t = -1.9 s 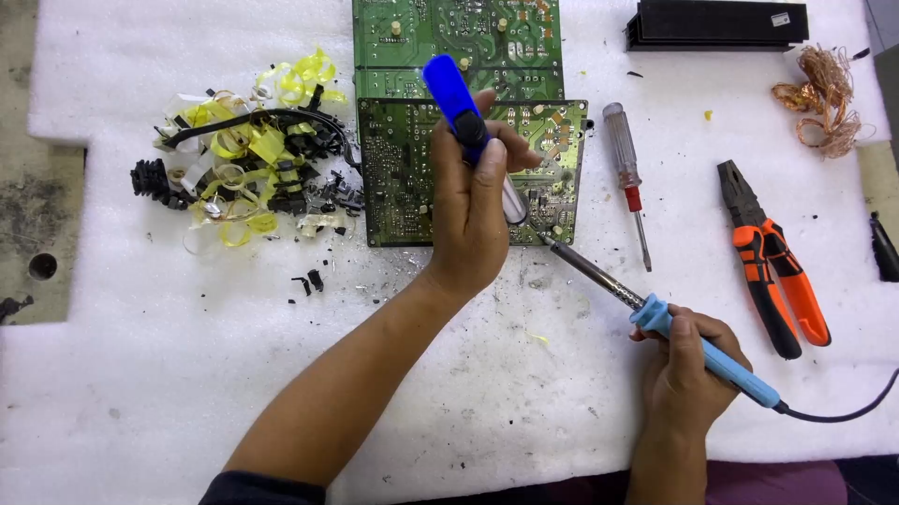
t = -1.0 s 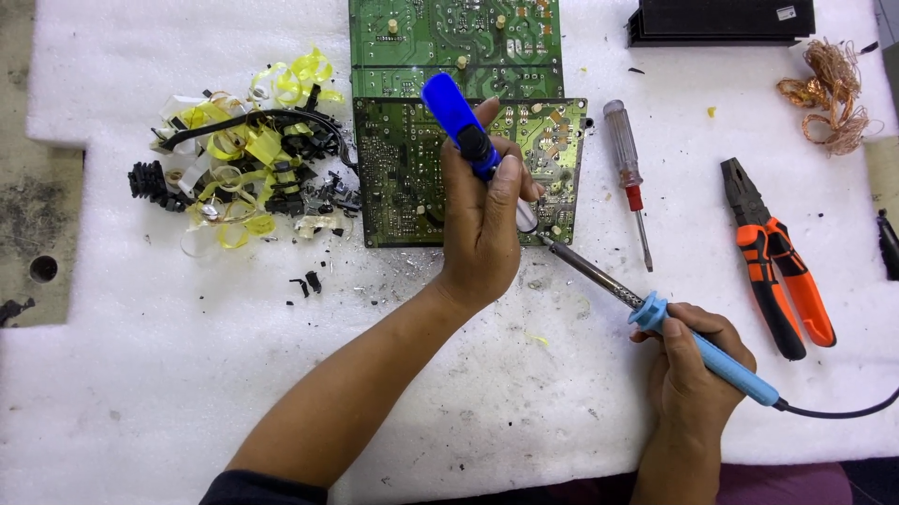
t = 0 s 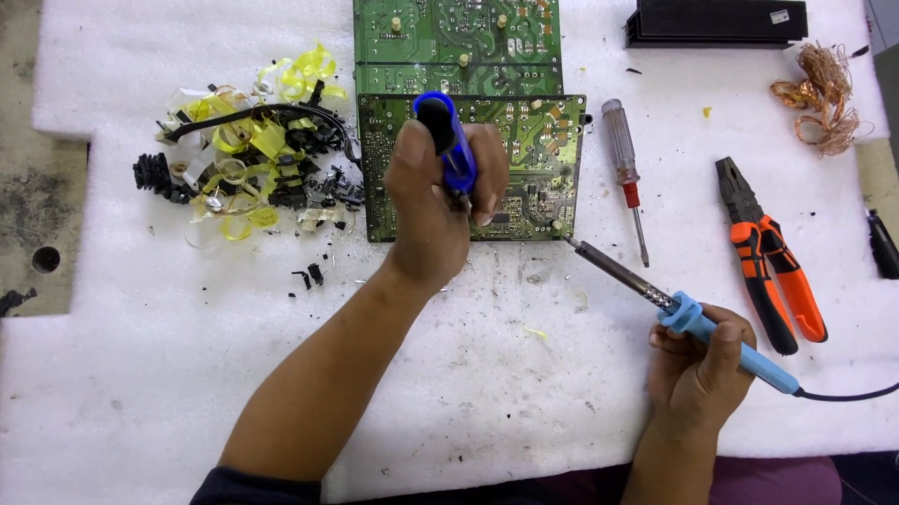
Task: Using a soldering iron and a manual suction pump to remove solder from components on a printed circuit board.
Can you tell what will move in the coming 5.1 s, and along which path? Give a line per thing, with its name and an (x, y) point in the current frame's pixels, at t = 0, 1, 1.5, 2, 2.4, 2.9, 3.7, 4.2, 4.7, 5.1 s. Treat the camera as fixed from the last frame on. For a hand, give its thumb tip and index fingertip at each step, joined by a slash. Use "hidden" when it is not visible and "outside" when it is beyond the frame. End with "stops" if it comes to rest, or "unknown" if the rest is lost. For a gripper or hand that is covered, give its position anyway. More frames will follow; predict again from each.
blue and silver desoldering pump: (455, 166) (464, 149) (475, 153) (488, 165) (499, 177) (522, 177) (443, 139) (444, 132) (454, 130) (454, 130)
soldering iron with light blue handle: (683, 314) (649, 304) (646, 304) (644, 305) (635, 310) (706, 304) (745, 118) (686, 141) stops
left hand: (423, 134)/(480, 197) (481, 150)/(493, 121) (498, 156)/(504, 122) (514, 172)/(516, 133) (522, 182)/(519, 140) (548, 190)/(543, 152) (435, 111)/(447, 77) (466, 134)/(459, 98) (476, 135)/(469, 93) (478, 134)/(468, 92)
right hand: (730, 323)/(704, 313) (687, 323)/(673, 299) (684, 323)/(670, 300) (672, 319)/(664, 301) (654, 332)/(656, 310) (725, 319)/(733, 301) (816, 66)/(759, 96) (745, 93)/(698, 116) (740, 92)/(695, 117) (737, 92)/(690, 120)

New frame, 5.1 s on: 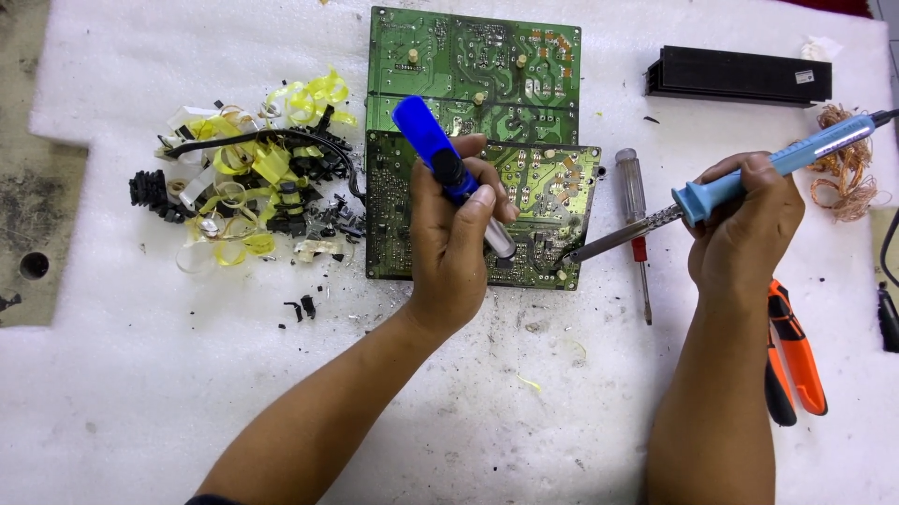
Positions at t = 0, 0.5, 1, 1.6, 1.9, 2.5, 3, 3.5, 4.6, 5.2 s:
blue and silver desoldering pump: (461, 184) (481, 195) (530, 220) (534, 213) (538, 217) (545, 224) (569, 229) (492, 211) (507, 193) (459, 167)
soldering iron with light blue handle: (697, 202) (694, 202) (694, 209) (710, 234) (712, 241) (702, 225) (755, 208) (701, 218) stops
left hand: (485, 191)/(479, 146) (507, 204)/(501, 158) (556, 226)/(565, 177) (559, 219)/(567, 170) (563, 224)/(575, 177) (569, 230)/(579, 183) (593, 250)/(593, 205) (475, 177)/(517, 234) (532, 202)/(532, 162) (448, 135)/(462, 104)
right hand: (756, 161)/(705, 183) (737, 168)/(706, 181) (734, 177)/(705, 186) (753, 220)/(727, 212) (755, 232)/(732, 219) (740, 203)/(716, 210) (812, 181)/(773, 202) (752, 186)/(717, 200) (752, 194)/(716, 204) (744, 199)/(716, 205)

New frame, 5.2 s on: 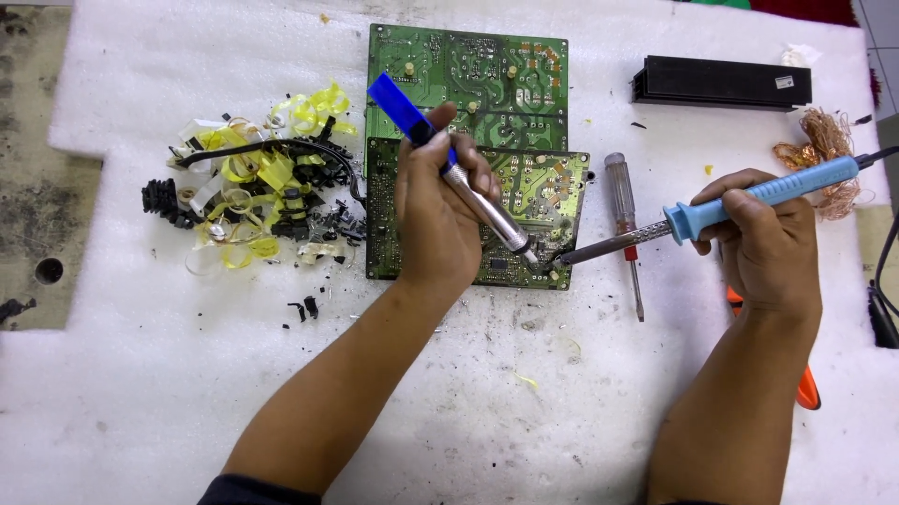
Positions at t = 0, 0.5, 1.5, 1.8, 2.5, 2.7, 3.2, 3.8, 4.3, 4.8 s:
blue and silver desoldering pump: (452, 171) (384, 143) (409, 152) (356, 119) (457, 158) (458, 156) (461, 157) (469, 152) (508, 187) (517, 195)
soldering iron with light blue handle: (685, 222) (683, 157) (619, 214) (693, 203) (695, 219) (685, 224) stops
left hand: (441, 141)/(454, 112) (331, 112)/(357, 76) (352, 119)/(376, 96) (364, 100)/(339, 65) (482, 159)/(481, 119) (484, 156)/(484, 117) (487, 157)/(487, 118) (492, 154)/(499, 113) (533, 191)/(540, 158) (542, 200)/(549, 165)
right hand: (727, 198)/(700, 204) (648, 214)/(696, 193) (546, 245)/(595, 256) (717, 244)/(737, 220) (773, 196)/(725, 201) (757, 198)/(712, 202) (757, 196)/(711, 199) (739, 208)/(709, 202) (740, 219)/(713, 209) (735, 215)/(707, 206)

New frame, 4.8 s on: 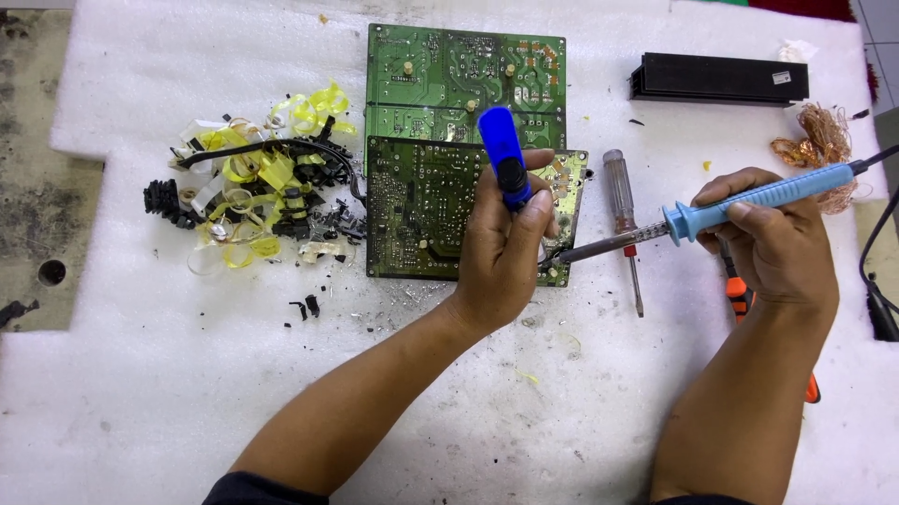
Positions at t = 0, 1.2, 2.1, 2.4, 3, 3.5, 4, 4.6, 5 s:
blue and silver desoldering pump: (515, 192) (524, 205) (461, 181) (446, 173) (469, 175) (481, 184) (487, 189) (499, 197) (513, 196)
soldering iron with light blue handle: (684, 222) (688, 234) (719, 187) (746, 186) (679, 209) (677, 209) (677, 212) (676, 215) (678, 220)
left hand: (540, 197)/(546, 162) (549, 213)/(557, 179) (413, 173)/(491, 215) (429, 141)/(483, 179) (471, 158)/(504, 167) (484, 169)/(517, 175) (491, 176)/(522, 182) (516, 195)/(536, 193) (541, 208)/(548, 191)
right hand: (733, 210)/(705, 202) (728, 229)/(710, 218) (751, 179)/(745, 179) (807, 166)/(771, 160) (706, 183)/(687, 189) (706, 182)/(690, 185) (706, 191)/(687, 192) (700, 199)/(683, 195) (701, 208)/(685, 200)

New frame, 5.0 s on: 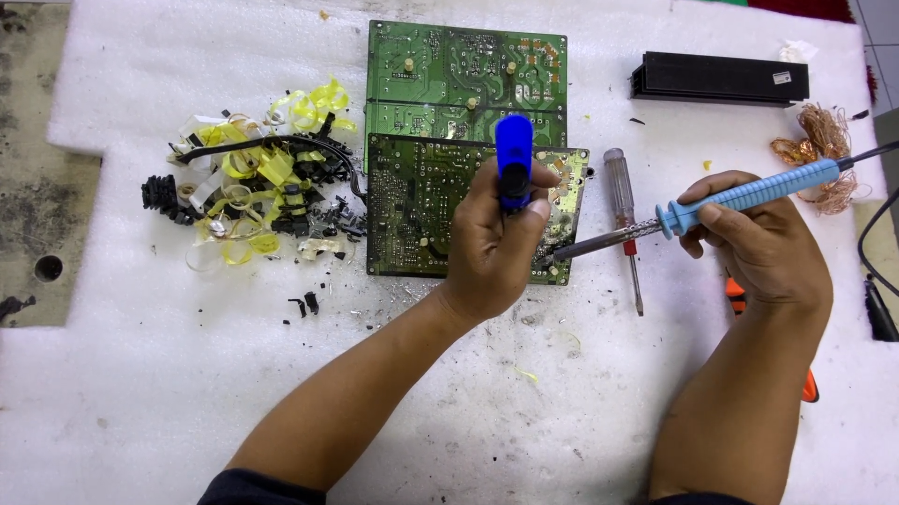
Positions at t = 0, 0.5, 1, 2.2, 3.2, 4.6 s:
blue and silver desoldering pump: (514, 194) (526, 188) (530, 200) (526, 195) (526, 196) (468, 176)
left hand: (542, 205)/(549, 188) (550, 196)/(560, 156) (554, 209)/(566, 163) (546, 202)/(562, 165) (542, 206)/(561, 163) (458, 157)/(499, 196)
right hand: (702, 207)/(686, 199) (700, 208)/(687, 201) (700, 204)/(685, 198) (701, 198)/(686, 197) (691, 217)/(690, 210) (714, 182)/(703, 198)

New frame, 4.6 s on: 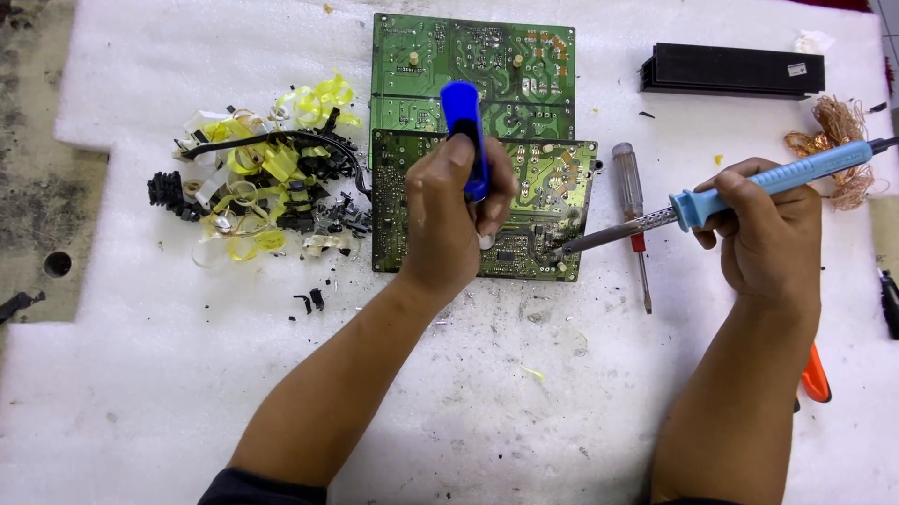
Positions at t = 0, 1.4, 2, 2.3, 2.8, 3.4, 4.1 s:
blue and silver desoldering pump: (473, 171) (520, 188) (525, 196) (530, 201) (582, 225) (467, 182) (470, 170)
soldering iron with light blue handle: (692, 209) (684, 217) (685, 215) (684, 212) (734, 199) (741, 186) (650, 376)
left hand: (463, 152)/(505, 191) (546, 200)/(555, 172) (551, 207)/(560, 177) (553, 212)/(566, 183) (602, 245)/(603, 213) (444, 147)/(493, 213) (475, 157)/(509, 157)
right hand: (726, 177)/(714, 194) (701, 199)/(691, 195) (703, 202)/(694, 196) (705, 198)/(693, 193) (767, 171)/(754, 191) (801, 160)/(771, 171) (674, 400)/(678, 379)

